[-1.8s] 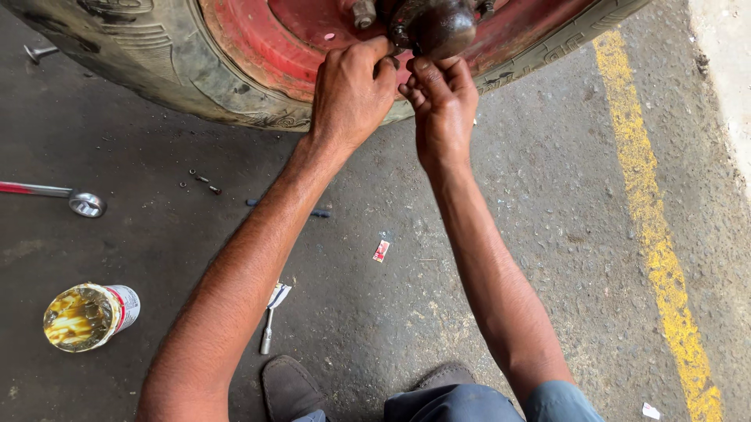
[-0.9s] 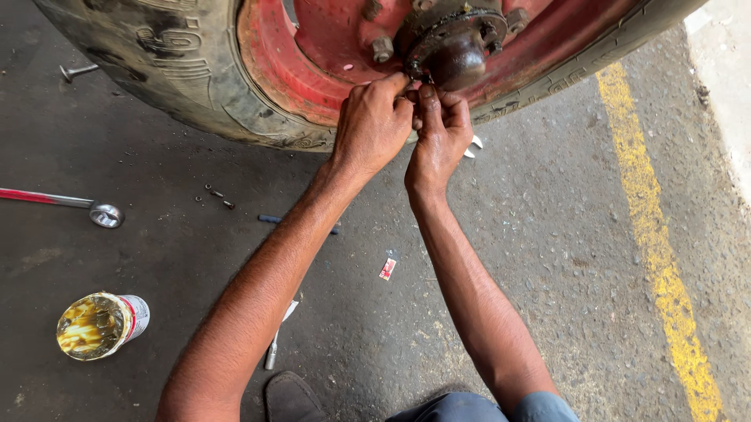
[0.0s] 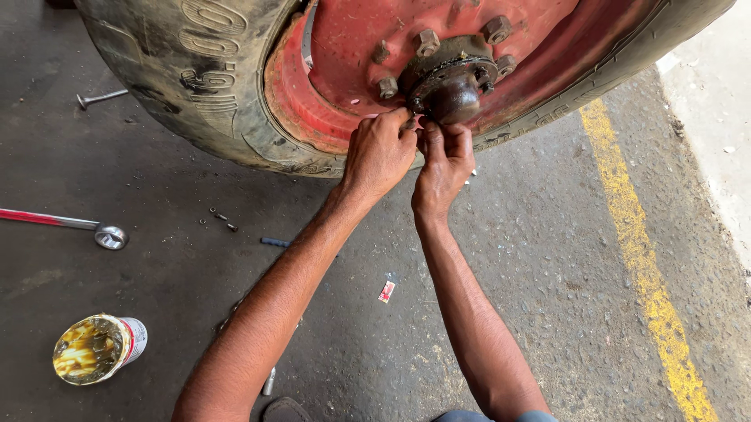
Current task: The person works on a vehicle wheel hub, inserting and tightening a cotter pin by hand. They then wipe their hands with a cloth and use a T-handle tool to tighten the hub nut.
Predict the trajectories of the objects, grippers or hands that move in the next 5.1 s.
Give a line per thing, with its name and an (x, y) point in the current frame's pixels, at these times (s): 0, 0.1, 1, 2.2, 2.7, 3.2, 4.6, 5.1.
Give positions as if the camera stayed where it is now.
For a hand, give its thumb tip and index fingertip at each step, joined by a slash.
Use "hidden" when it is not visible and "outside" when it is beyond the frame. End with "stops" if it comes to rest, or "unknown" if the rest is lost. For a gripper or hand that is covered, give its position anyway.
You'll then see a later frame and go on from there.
left hand: (413, 124)/(411, 129) (412, 124)/(410, 131) (408, 123)/(411, 125) (407, 127)/(418, 116) (409, 129)/(415, 119) (411, 130)/(417, 127) stops
right hand: (433, 123)/(434, 129) (437, 123)/(435, 130) (432, 123)/(433, 130) (437, 124)/(424, 131) (428, 124)/(425, 131) (434, 122)/(418, 130) stops

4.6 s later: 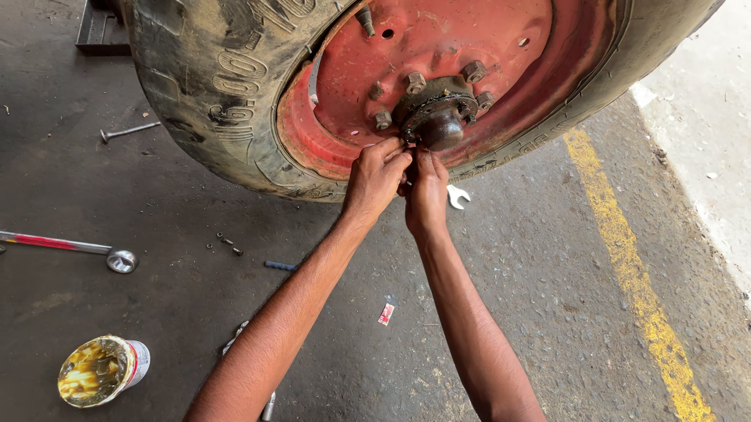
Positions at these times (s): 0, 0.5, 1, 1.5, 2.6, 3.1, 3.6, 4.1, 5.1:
small metal bolt: (237, 251) (237, 251) (237, 251) (237, 251) (237, 251) (231, 231) (245, 233) (260, 234) (478, 286)
small metal bolt: (228, 241) (228, 241) (228, 241) (228, 241) (228, 241) (233, 239) (239, 237) (245, 234) hidden
left hand: (409, 153)/(413, 155) (410, 152)/(414, 155) (409, 157)/(413, 159) (402, 158)/(405, 161) (199, 235)/(200, 231) (206, 234)/(199, 227) (215, 222)/(213, 216) (236, 229)/(235, 227) (418, 316)/(417, 310)
right hand: (424, 149)/(411, 151) (425, 151)/(415, 152) (425, 147)/(415, 152) (429, 146)/(415, 149) (356, 179)/(353, 183) (223, 233)/(219, 224) (243, 240)/(235, 231) (248, 227)/(251, 219) (494, 279)/(491, 278)

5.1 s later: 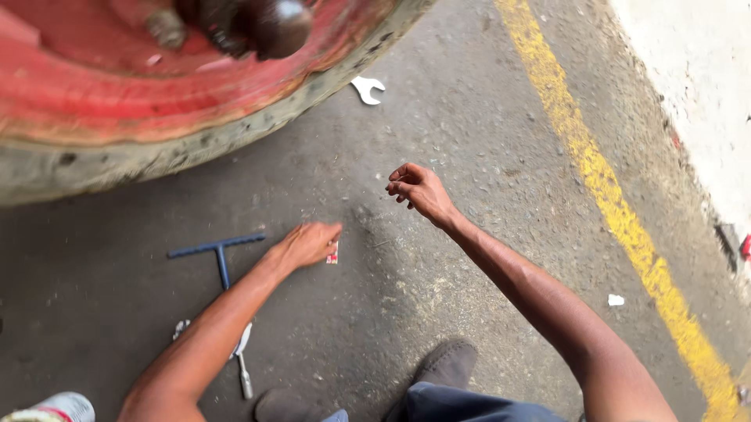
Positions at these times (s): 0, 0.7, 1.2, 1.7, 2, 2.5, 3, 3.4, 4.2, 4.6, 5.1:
small metal bolt: (390, 186) (345, 172) (338, 158) (342, 162) (346, 164) (295, 41) hidden hidden hidden hidden hidden
small metal bolt: hidden hidden hidden hidden hidden (260, 99) (250, 82) (247, 87) stops
left hand: (334, 242)/(331, 236) (319, 193)/(314, 191) (324, 167)/(323, 161) (329, 165)/(337, 162) (335, 167)/(339, 149) (245, 62)/(263, 60) (219, 31)/(246, 40) (227, 33)/(250, 48) (230, 35)/(254, 52) (220, 32)/(254, 53) (227, 33)/(259, 54)
right hand: (394, 184)/(391, 182) (350, 174)/(345, 166) (345, 169)/(345, 160) (346, 179)/(348, 173) (352, 179)/(346, 161) (306, 57)/(310, 48) (274, 25)/(283, 16) (289, 17)/(281, 41) (294, 21)/(292, 45) (296, 20)/(289, 28) (288, 35)/(292, 50)

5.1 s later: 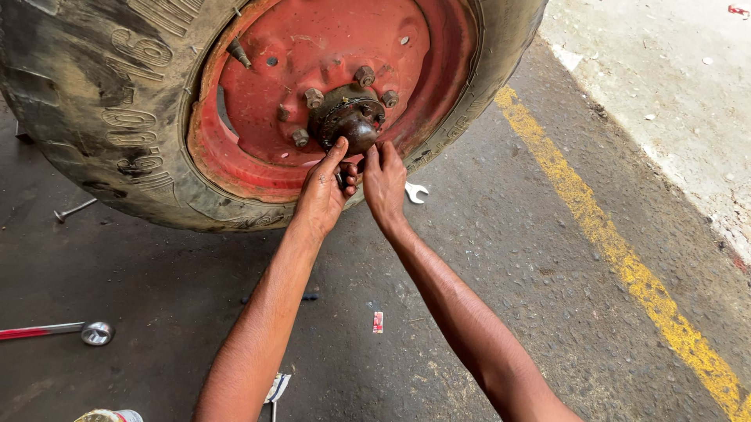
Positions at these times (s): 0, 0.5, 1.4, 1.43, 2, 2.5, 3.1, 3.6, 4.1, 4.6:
small metal bolt: (340, 179) (337, 181) (336, 179) (335, 179) (334, 179) (332, 180) (339, 185) (343, 188) (346, 188) (333, 152)
left hand: (340, 141)/(354, 154) (339, 141)/(350, 155) (338, 141)/(345, 155) (338, 141)/(345, 156) (338, 139)/(346, 156) (334, 138)/(346, 158) (339, 186)/(344, 173) (334, 180)/(345, 167) (337, 183)/(346, 165) (325, 155)/(336, 150)
right hand: (372, 145)/(373, 154) (376, 142)/(368, 151) (375, 144)/(371, 154) (373, 144)/(372, 153) (374, 137)/(365, 149) (374, 140)/(364, 152) (336, 204)/(346, 196) (349, 189)/(353, 191) (346, 196)/(345, 182) (334, 168)/(336, 149)

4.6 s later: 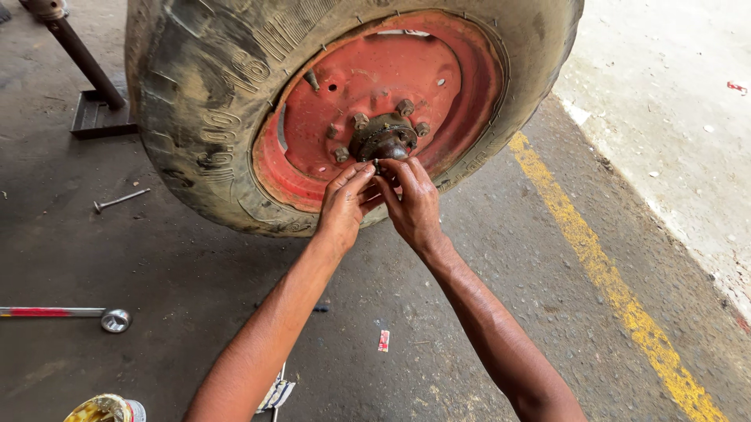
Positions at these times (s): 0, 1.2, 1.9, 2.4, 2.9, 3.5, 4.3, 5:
left hand: (367, 168)/(376, 165) (363, 152)/(360, 143) (371, 153)/(368, 136) (375, 153)/(380, 135) (371, 155)/(381, 136) (378, 152)/(383, 138) stops
right hand: (378, 178)/(383, 162) (375, 150)/(381, 141) (377, 144)/(387, 144) (384, 147)/(392, 146) (386, 146)/(399, 148) (386, 148)/(392, 145) (388, 146)/(396, 146) (412, 141)/(412, 143)

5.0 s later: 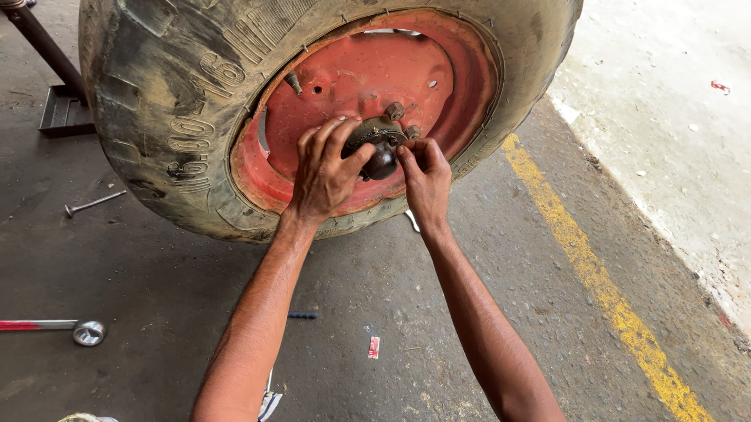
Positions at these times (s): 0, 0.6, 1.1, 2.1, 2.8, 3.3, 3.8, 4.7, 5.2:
striped cloth rag: (269, 404) (269, 404) (217, 393) (420, 229) (422, 271) (476, 265) (469, 251) (432, 281) (463, 284)
left hand: (366, 157)/(373, 145) (363, 160)/(370, 148) (298, 217)/(299, 191) (398, 237)/(394, 238) (450, 245)/(438, 218) (430, 238)/(407, 210) (442, 236)/(429, 219) (417, 230)/(417, 227) (438, 248)/(446, 258)
right hand: (404, 147)/(404, 148) (392, 202)/(391, 206) (269, 379)/(254, 364) (468, 242)/(467, 235) (427, 257)/(417, 242) (455, 249)/(439, 247) (461, 240)/(445, 234) (433, 254)/(406, 248) (443, 265)/(438, 246)

